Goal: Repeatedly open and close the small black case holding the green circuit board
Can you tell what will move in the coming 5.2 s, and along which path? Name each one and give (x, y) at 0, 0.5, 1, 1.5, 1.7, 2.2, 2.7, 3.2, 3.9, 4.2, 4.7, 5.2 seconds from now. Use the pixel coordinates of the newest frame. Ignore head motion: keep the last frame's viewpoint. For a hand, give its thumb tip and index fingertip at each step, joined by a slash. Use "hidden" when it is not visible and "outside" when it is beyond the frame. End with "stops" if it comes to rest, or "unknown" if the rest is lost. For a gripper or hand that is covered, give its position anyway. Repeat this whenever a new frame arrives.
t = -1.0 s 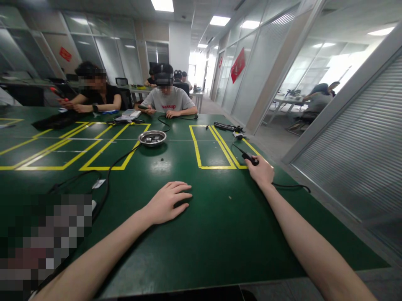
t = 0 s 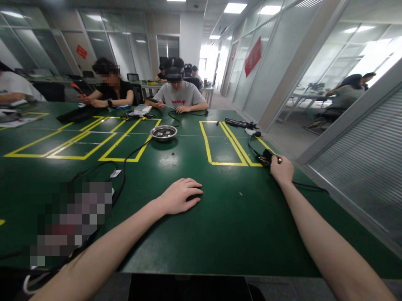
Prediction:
black plastic case lid: (268, 156) (271, 156) (273, 157) (253, 159) (230, 166) (204, 186) (200, 177) stops
black plastic case base: (263, 161) (263, 161) (264, 162) (247, 163) (223, 174) (211, 211) (211, 211) (211, 211) (201, 205) (199, 199) (198, 193) (197, 194)
green circuit board with power cord: (266, 161) (271, 160) (275, 160) (256, 162) (229, 170) (204, 193) (204, 190) (202, 185) (199, 201) (198, 196) (197, 189) (196, 190)
left hand: (199, 199)/(204, 196) (199, 199)/(204, 196) (199, 199)/(204, 196) (198, 199)/(203, 196) (199, 197)/(204, 190) (202, 210)/(205, 187) (195, 204)/(203, 186) (194, 192)/(200, 183) (188, 202)/(189, 205) (187, 196)/(189, 198) (186, 190)/(188, 190) (188, 188)/(188, 191)

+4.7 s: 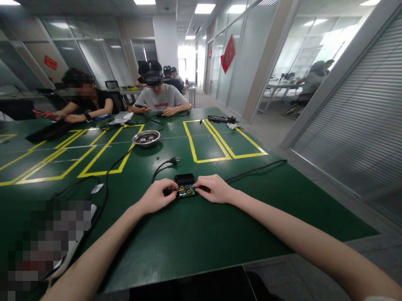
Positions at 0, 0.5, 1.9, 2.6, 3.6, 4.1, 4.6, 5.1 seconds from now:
black plastic case lid: (184, 178) (184, 178) (186, 183) (187, 190) (188, 190) (187, 191) (192, 190) (191, 190)
black plastic case base: (187, 195) (186, 196) (188, 196) (188, 196) (189, 196) (188, 198) (195, 194) (194, 194)
left hand: (175, 194)/(178, 194) (177, 191)/(177, 195) (178, 186)/(177, 182) (182, 195)/(180, 187) (188, 197)/(184, 192) (190, 201)/(190, 186) (194, 198)/(192, 186) (194, 198)/(191, 189)
right hand: (197, 190)/(195, 192) (195, 193)/(195, 193) (196, 185)/(191, 177) (193, 195)/(190, 187) (189, 196)/(187, 190) (191, 188)/(188, 185) (192, 198)/(191, 189) (194, 197)/(194, 190)

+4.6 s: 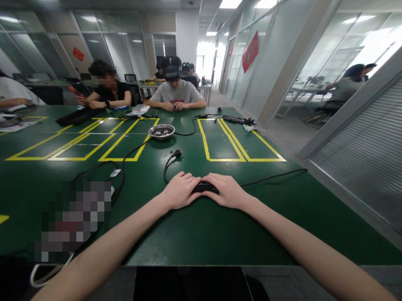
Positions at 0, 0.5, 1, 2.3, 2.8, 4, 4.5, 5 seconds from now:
black plastic case lid: (203, 185) (202, 186) (204, 191) (260, 154) (260, 154) (263, 154) (260, 154) (206, 175)
black plastic case base: (203, 190) (203, 190) (205, 195) (258, 158) (255, 157) (258, 158) (250, 158) (207, 193)
green circuit board with power cord: hidden hidden hidden hidden hidden (266, 155) (260, 157) (209, 184)
right hand: (201, 193)/(201, 184) (203, 193)/(203, 185) (208, 200)/(208, 190) (255, 158)/(259, 155) (256, 158)/(258, 155) (258, 155)/(263, 154) (254, 159)/(258, 154) (209, 191)/(203, 180)

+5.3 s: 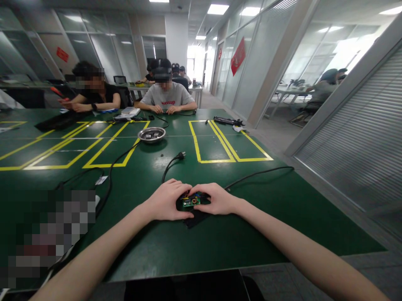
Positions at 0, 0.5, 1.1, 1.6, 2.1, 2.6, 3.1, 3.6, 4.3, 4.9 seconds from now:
black plastic case lid: (192, 193) (187, 181) (187, 181) (187, 181) (187, 181) (187, 181) (187, 181) (184, 181) (186, 182) (185, 191)
black plastic case base: (196, 218) (196, 218) (196, 218) (196, 218) (187, 202) (187, 203) (185, 193) stops
green circuit board with power cord: (192, 201) (190, 199) (187, 190) (186, 185) (187, 198) (187, 199) (185, 189) (185, 188) (185, 188) hidden
left hand: (193, 218)/(191, 196) (190, 209)/(190, 193) (184, 195)/(186, 188) (177, 188)/(175, 186) (180, 204)/(176, 202) (180, 202)/(175, 203) (178, 190)/(172, 194) (172, 180)/(172, 182) (176, 182)/(176, 178) (178, 186)/(175, 186)
right hand: (194, 209)/(188, 198) (193, 204)/(189, 200) (196, 188)/(199, 190) (197, 182)/(198, 185) (197, 197)/(199, 199) (197, 198)/(199, 200) (194, 188)/(195, 190) (194, 184)/(192, 181) (194, 180)/(191, 174) (192, 187)/(193, 187)

